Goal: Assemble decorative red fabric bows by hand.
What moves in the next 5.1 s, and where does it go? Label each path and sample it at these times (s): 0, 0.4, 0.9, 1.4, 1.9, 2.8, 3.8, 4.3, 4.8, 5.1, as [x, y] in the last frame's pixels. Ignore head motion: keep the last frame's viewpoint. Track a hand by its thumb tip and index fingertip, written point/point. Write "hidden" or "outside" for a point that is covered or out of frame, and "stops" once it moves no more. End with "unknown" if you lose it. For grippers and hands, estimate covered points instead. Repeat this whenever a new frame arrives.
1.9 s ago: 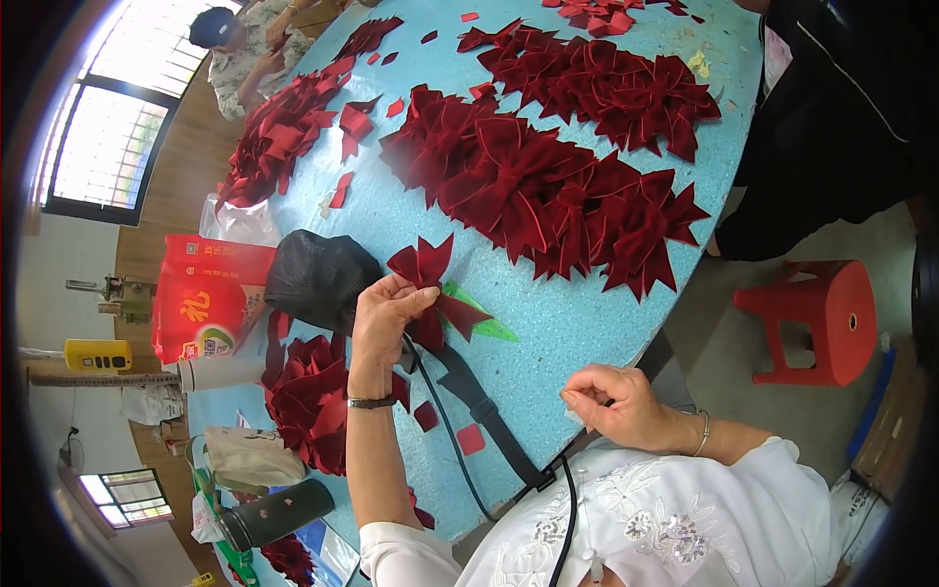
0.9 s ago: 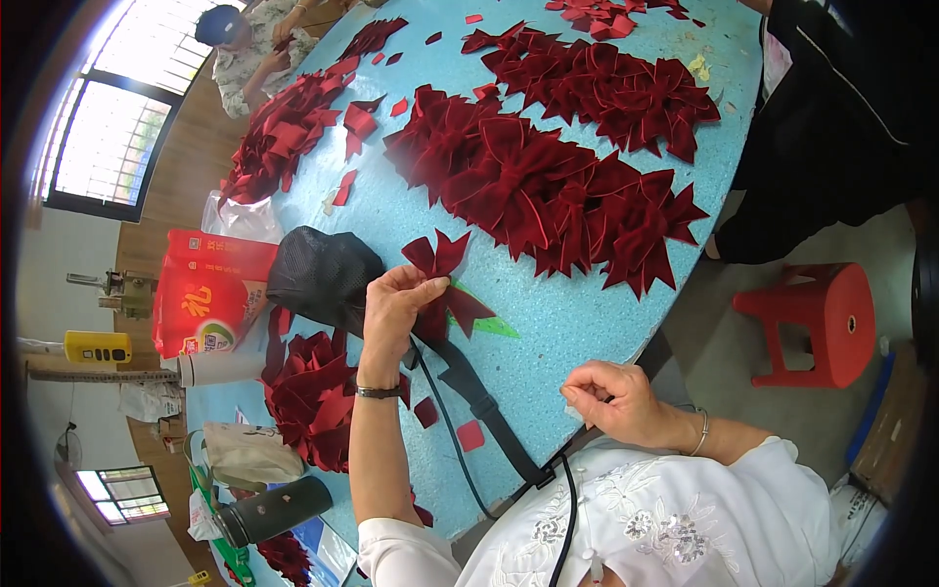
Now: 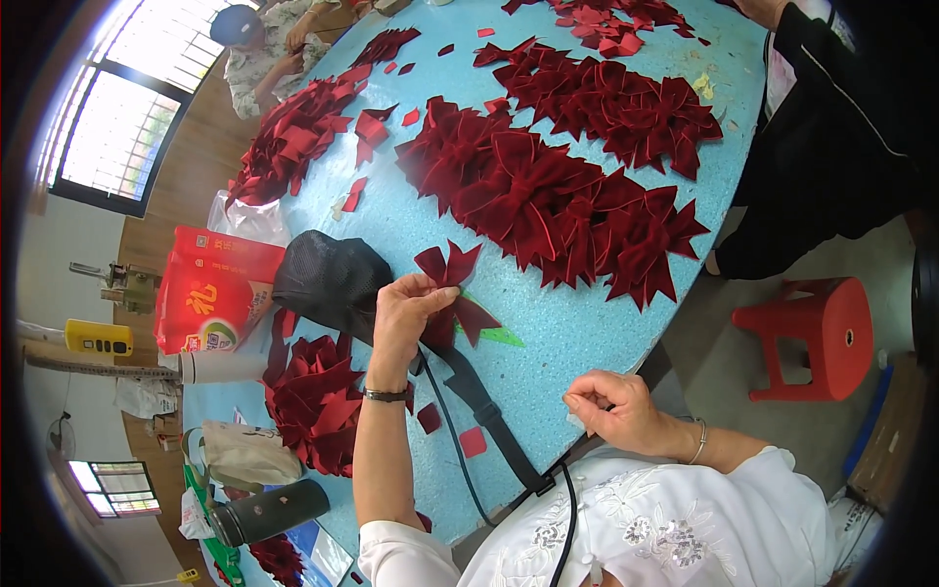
dark red fabric bow: [453, 295] [447, 298] [465, 328] [485, 335] [490, 338] [498, 335] [510, 547] [479, 571] [497, 571] [498, 558]
left hand: [451, 287]/[444, 285] [444, 296]/[437, 299] [455, 320]/[449, 330] [471, 326]/[470, 339] [481, 329]/[479, 341] [491, 326]/[492, 340] [500, 548]/[505, 522] [473, 571]/[478, 556] [493, 571]/[496, 561] [499, 563]/[500, 552]
right hand: [572, 400]/[573, 398] [575, 406]/[577, 400] [582, 405]/[587, 398] [595, 399]/[597, 393] [585, 403]/[591, 396] unknown

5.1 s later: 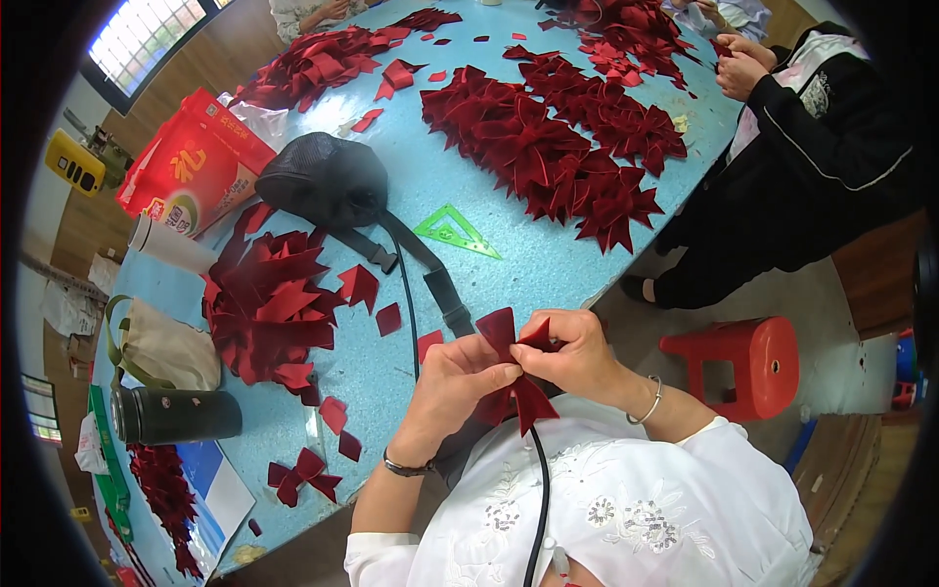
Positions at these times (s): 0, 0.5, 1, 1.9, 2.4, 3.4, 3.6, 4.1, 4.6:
dark red fabric bow: [514, 368] [504, 364] [510, 370] [533, 366] [535, 355] [514, 274] [487, 247] [477, 305] [447, 279]
left hand: [517, 370]/[516, 358] [513, 356]/[514, 340] [512, 356]/[516, 340] [546, 363]/[545, 359] [542, 338]/[547, 339] [497, 225]/[521, 229] [456, 189]/[493, 195] [440, 265]/[485, 269] [404, 240]/[447, 241]
right hand: [517, 349]/[524, 347] [510, 336]/[514, 348] [544, 288]/[537, 290] [538, 305]/[538, 303] [553, 321]/[540, 313] [633, 209]/[618, 209] [719, 179]/[697, 181] [674, 327]/[652, 338] [622, 333]/[610, 348]

